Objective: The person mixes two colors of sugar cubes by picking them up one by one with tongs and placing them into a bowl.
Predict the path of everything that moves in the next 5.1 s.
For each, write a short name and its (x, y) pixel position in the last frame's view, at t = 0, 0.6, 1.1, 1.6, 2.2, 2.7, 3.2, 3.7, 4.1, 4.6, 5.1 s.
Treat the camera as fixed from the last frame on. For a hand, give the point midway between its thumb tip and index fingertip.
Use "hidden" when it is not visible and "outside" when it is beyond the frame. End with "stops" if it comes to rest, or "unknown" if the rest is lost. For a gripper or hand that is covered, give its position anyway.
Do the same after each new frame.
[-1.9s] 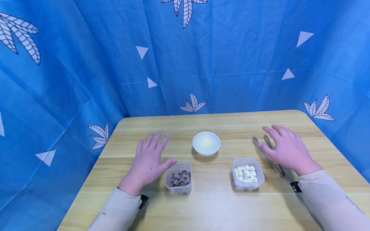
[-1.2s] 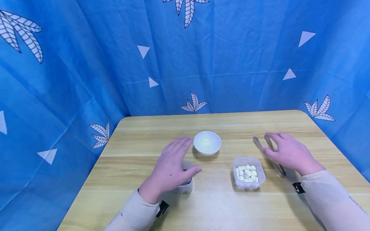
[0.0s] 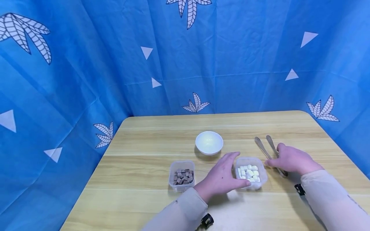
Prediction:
metal tongs: (272, 156) (269, 155) (269, 148) (270, 141) (270, 139) (266, 157) (263, 162) (261, 164) (261, 166) (260, 165) (264, 160)
right hand: (271, 160) (273, 165) (275, 156) (274, 145) (276, 139) (272, 158) (268, 161) (266, 164) (267, 168) (269, 166) (273, 162)

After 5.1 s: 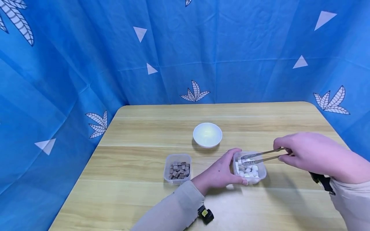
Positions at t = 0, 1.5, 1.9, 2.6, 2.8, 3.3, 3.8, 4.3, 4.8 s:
metal tongs: (267, 156) (224, 132) (224, 131) (243, 130) (252, 134) (266, 152) (267, 160) (264, 161) (264, 163)
white sugar cube: (244, 160) (209, 136) stops
right hand: (276, 158) (231, 133) (231, 131) (252, 132) (260, 137) (273, 154) (276, 163) (272, 165) (272, 165)

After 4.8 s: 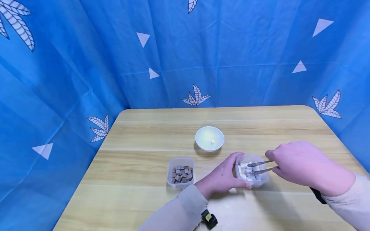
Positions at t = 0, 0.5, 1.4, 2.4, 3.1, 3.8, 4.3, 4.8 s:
metal tongs: (267, 166) (261, 166) (261, 166) (229, 136) (229, 137) (262, 147) (261, 162) (259, 163)
white sugar cube: hidden hidden (245, 171) (214, 139) (207, 144) stops
right hand: (275, 168) (270, 167) (268, 168) (238, 137) (238, 140) (269, 150) (268, 165) (264, 166)

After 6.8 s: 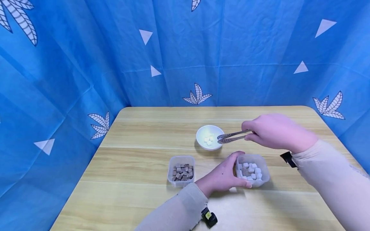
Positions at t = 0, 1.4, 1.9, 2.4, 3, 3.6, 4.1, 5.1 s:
metal tongs: (237, 136) (259, 137) (269, 155) (259, 159) (256, 162) (260, 158) (258, 142) (231, 132)
white sugar cube: hidden hidden hidden hidden (242, 166) (242, 162) (234, 145) (213, 136)
right hand: (246, 138) (266, 141) (277, 157) (263, 161) (265, 164) (270, 161) (267, 146) (238, 135)

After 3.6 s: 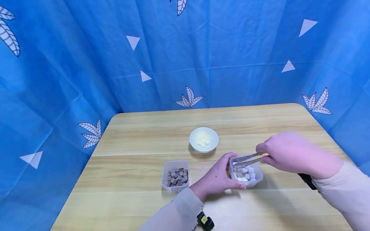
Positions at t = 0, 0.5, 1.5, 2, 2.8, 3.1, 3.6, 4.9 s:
metal tongs: (253, 158) (249, 143) (223, 134) (241, 141) (256, 160) (255, 161) (257, 158) (229, 133)
white sugar cube: (235, 164) (226, 147) (206, 139) hidden hidden hidden hidden hidden
white sugar cube: hidden hidden hidden hidden hidden (240, 167) (239, 163) (213, 138)
right hand: (263, 161) (258, 146) (230, 137) (247, 141) (262, 159) (259, 161) (261, 159) (234, 133)

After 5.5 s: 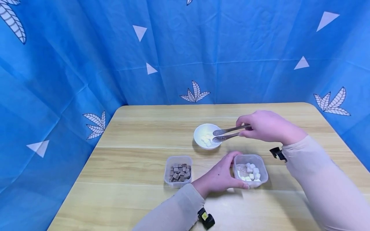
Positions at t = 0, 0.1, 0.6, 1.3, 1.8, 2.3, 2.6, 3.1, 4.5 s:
metal tongs: (232, 133) (234, 132) (262, 140) (268, 160) (265, 162) (267, 157) (268, 161) (264, 162) (227, 132)
white sugar cube: hidden hidden hidden hidden hidden hidden hidden (249, 166) (212, 136)
right hand: (237, 133) (239, 133) (268, 141) (274, 161) (271, 163) (273, 160) (273, 164) (271, 162) (233, 133)

